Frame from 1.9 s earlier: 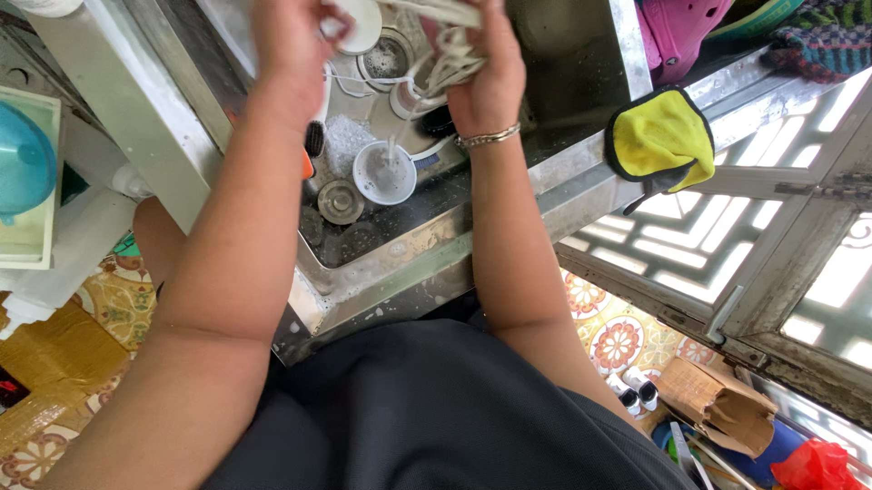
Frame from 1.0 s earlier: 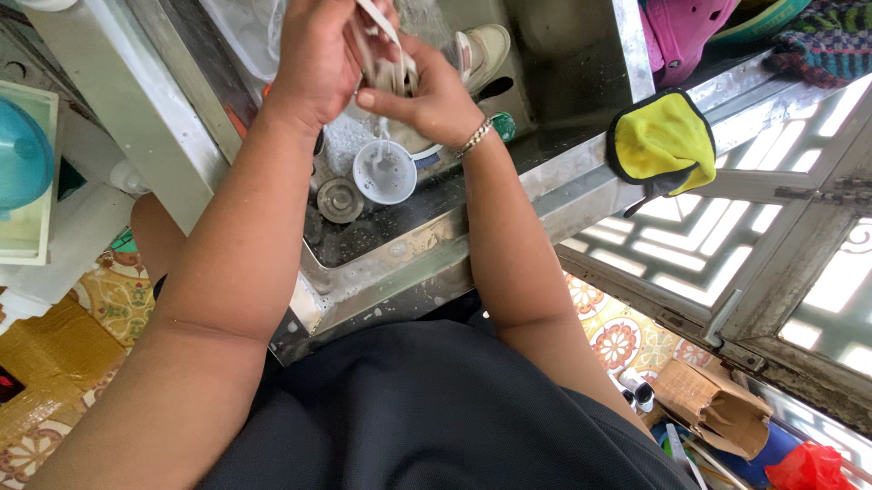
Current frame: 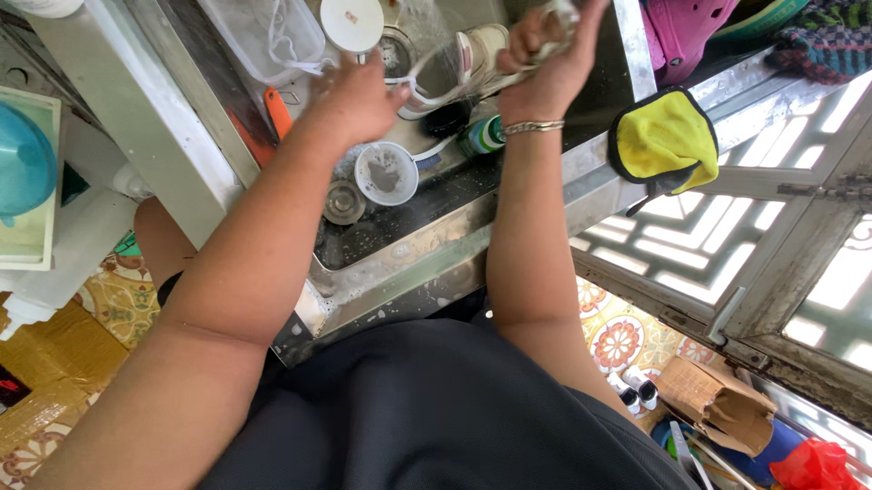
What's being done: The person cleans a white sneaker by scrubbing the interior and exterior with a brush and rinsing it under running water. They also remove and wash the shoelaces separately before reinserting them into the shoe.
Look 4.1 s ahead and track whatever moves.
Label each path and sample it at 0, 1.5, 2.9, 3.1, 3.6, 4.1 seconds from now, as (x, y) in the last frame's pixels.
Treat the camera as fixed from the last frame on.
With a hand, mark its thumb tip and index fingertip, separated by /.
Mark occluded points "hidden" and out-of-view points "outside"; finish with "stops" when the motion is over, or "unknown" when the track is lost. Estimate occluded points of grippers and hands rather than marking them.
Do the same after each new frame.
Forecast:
left hand: (407, 88)/(372, 53) (417, 41)/(474, 33) (401, 33)/(452, 25) (402, 56)/(463, 47) (427, 52)/(467, 36) (395, 29)/(451, 30)
right hand: (605, 3)/(551, 29) (409, 59)/(414, 17) (414, 69)/(421, 8) (361, 102)/(383, 19) (400, 54)/outside (413, 34)/outside

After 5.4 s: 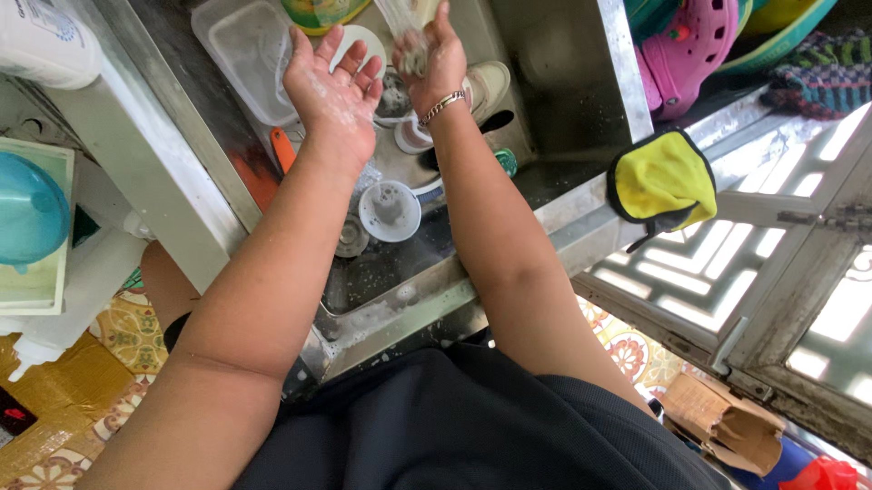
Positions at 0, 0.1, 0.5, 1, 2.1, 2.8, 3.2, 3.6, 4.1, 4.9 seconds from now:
white shoelace bundle: (411, 54) (407, 41) (408, 24) (405, 34) (408, 21) (410, 51) (419, 44) (417, 47) (413, 53) (407, 62)
left hand: (292, 32)/(341, 28) (290, 33)/(338, 30) (296, 34)/(340, 33) (294, 32)/(338, 29) (304, 21)/(345, 19) (409, 26)/(424, 32) (418, 31)/(422, 12) outside/(406, 26) (424, 8)/(438, 35) outside/(399, 0)
right hand: (447, 5)/(421, 27) (425, 8)/(409, 9) outside/(415, 20) outside/(393, 18) outside/(402, 6) (413, 83)/(439, 8) (436, 51)/(465, 22) (396, 44)/(434, 42) (457, 31)/(416, 39) (411, 28)/(408, 9)

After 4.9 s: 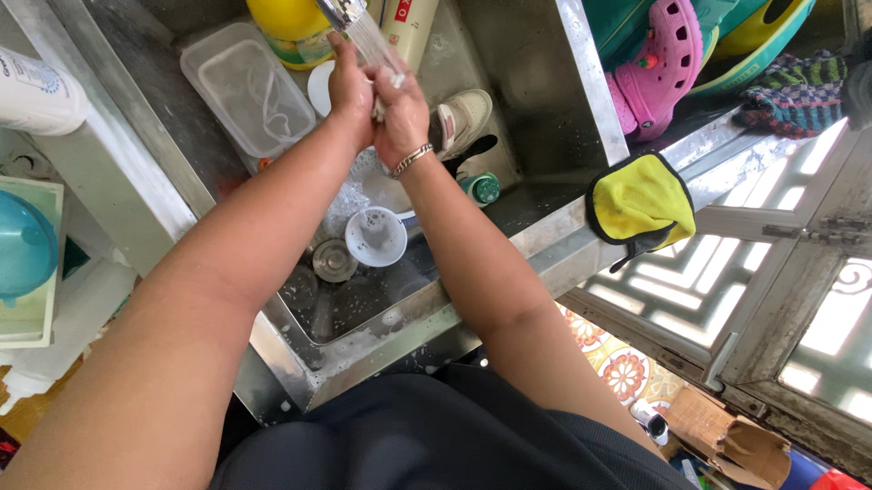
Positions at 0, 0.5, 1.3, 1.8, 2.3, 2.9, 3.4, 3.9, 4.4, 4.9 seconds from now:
white shoelace bundle: (383, 98) (391, 84) (384, 80) hidden hidden hidden (398, 66) (502, 90) (487, 102) (489, 76)
white sneaker: (450, 125) (450, 125) (450, 125) (450, 125) (450, 125) (450, 125) (450, 125) (449, 125) (443, 122) (448, 79)
left hand: (332, 37)/(374, 41) (348, 48)/(394, 50) (347, 45)/(387, 45) (391, 59)/(405, 56) (381, 48)/(388, 61) (360, 42)/(398, 44) (348, 46)/(392, 56) (420, 186)/(424, 148) (435, 118)/(434, 120) (403, 80)/(420, 75)
right hand: (383, 67)/(381, 49) (414, 57)/(389, 53) (383, 61)/(386, 44) (406, 48)/(409, 48) (412, 49)/(381, 46) (427, 32)/(416, 76) (414, 40)/(392, 46) (549, 45)/(523, 68) (511, 54)/(498, 72) (439, 58)/(461, 66)

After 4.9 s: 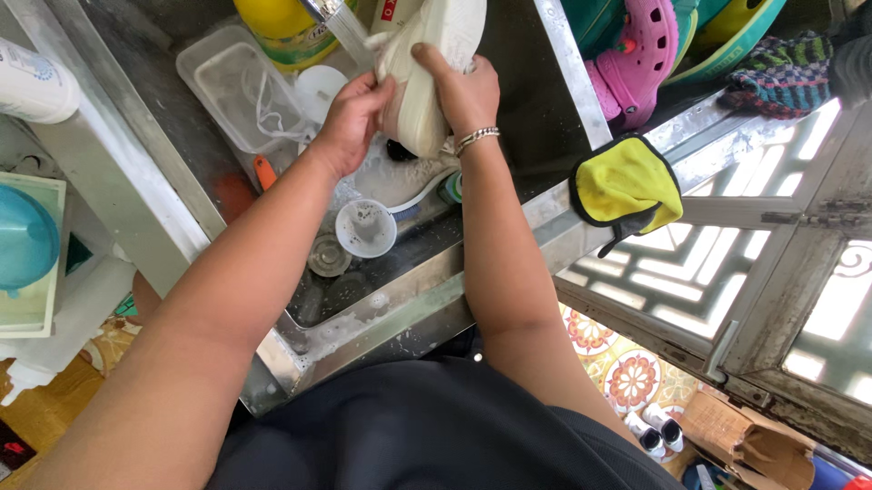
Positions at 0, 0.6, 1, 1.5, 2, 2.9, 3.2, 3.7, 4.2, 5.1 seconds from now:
white sneaker: (428, 68) (412, 65) (410, 62) (410, 67) (414, 64) (402, 71) (407, 69) (408, 70) (411, 61) (405, 52)
left hand: (386, 74)/(404, 69) (402, 34)/(400, 43) (393, 31)/(408, 47) (408, 48)/(409, 44) (412, 48)/(409, 36) (399, 22)/(407, 43) (412, 41)/(419, 48) (413, 40)/(413, 57) (418, 47)/(416, 56) (373, 18)/(383, 36)
right hand: (419, 49)/(443, 59) (429, 41)/(413, 50) (439, 38)/(402, 43) (436, 40)/(400, 44) (441, 38)/(404, 42) (428, 43)/(394, 48) (435, 46)/(398, 53) (435, 44)/(396, 52) (426, 35)/(398, 50) (406, 41)/(401, 47)

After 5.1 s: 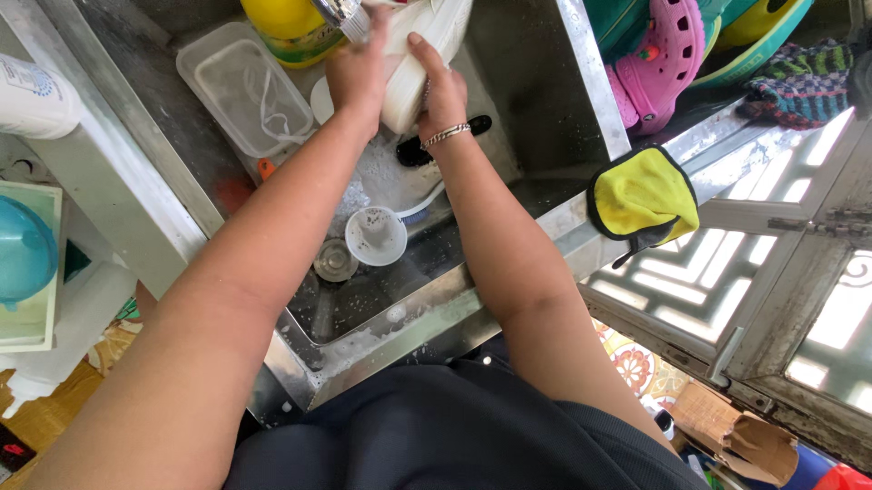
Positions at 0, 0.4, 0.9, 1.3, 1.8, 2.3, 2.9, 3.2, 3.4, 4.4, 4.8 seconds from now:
white sneaker: (417, 54) (421, 44) (419, 45) (431, 64) (442, 86) (429, 115) (413, 127) (411, 129) (407, 121) (422, 108) (417, 102)
left hand: (383, 15)/(392, 33) (366, 32)/(402, 35) (386, 50)/(408, 39) (391, 90)/(374, 76) (421, 74)/(427, 69) (406, 113)/(398, 83) (403, 72)/(395, 69) (407, 41)/(404, 38) (399, 42)/(408, 42) (398, 89)/(398, 73) (395, 69)/(392, 59)
right hand: (417, 41)/(410, 45) (400, 37)/(468, 15) (417, 42)/(463, 14) (421, 36)/(434, 50) (425, 86)/(476, 100) (415, 132)/(455, 117) (428, 152)/(432, 152) (422, 151)/(426, 154) (401, 120)/(412, 146) (441, 85)/(442, 115) (438, 73)/(438, 109)

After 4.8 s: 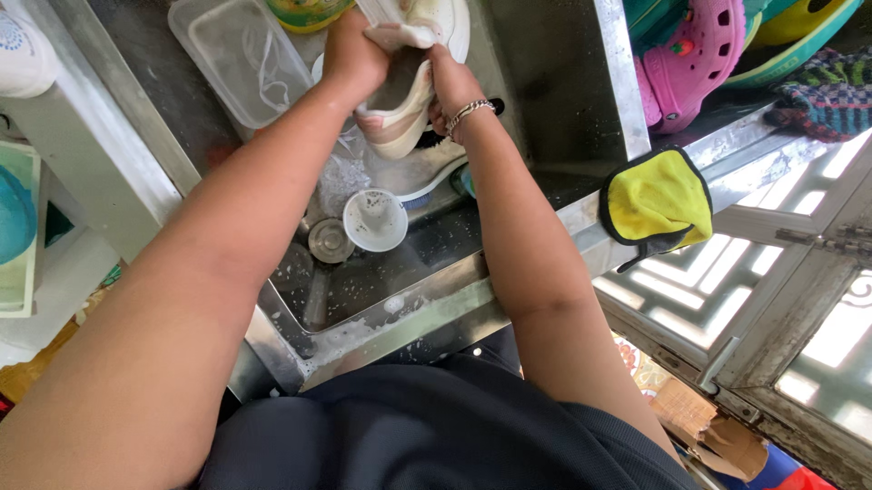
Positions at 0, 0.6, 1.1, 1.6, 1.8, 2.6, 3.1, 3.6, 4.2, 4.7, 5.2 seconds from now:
white sneaker: (411, 71) (430, 46) (439, 40) (440, 38) (438, 37) (439, 42) (410, 109) (313, 252) (296, 308) (304, 310) (311, 315)
left hand: (390, 33)/(388, 21) (393, 54)/(403, 34) (394, 64)/(409, 61) (408, 68)/(412, 54) (418, 65)/(413, 57) (412, 67)/(411, 58) (396, 92)/(373, 77) (316, 296)/(315, 293) (332, 372)/(332, 345) (325, 376)/(317, 343) (325, 377)/(325, 345)
right hand: (436, 41)/(432, 80) (459, 28)/(453, 48) (469, 9)/(473, 22) (469, 21)/(468, 35) (469, 20)/(471, 33) (470, 27)/(476, 36) (443, 78)/(442, 121) (339, 203)/(350, 249) (323, 291)/(321, 291) (339, 281)/(333, 303) (344, 301)/(338, 312)

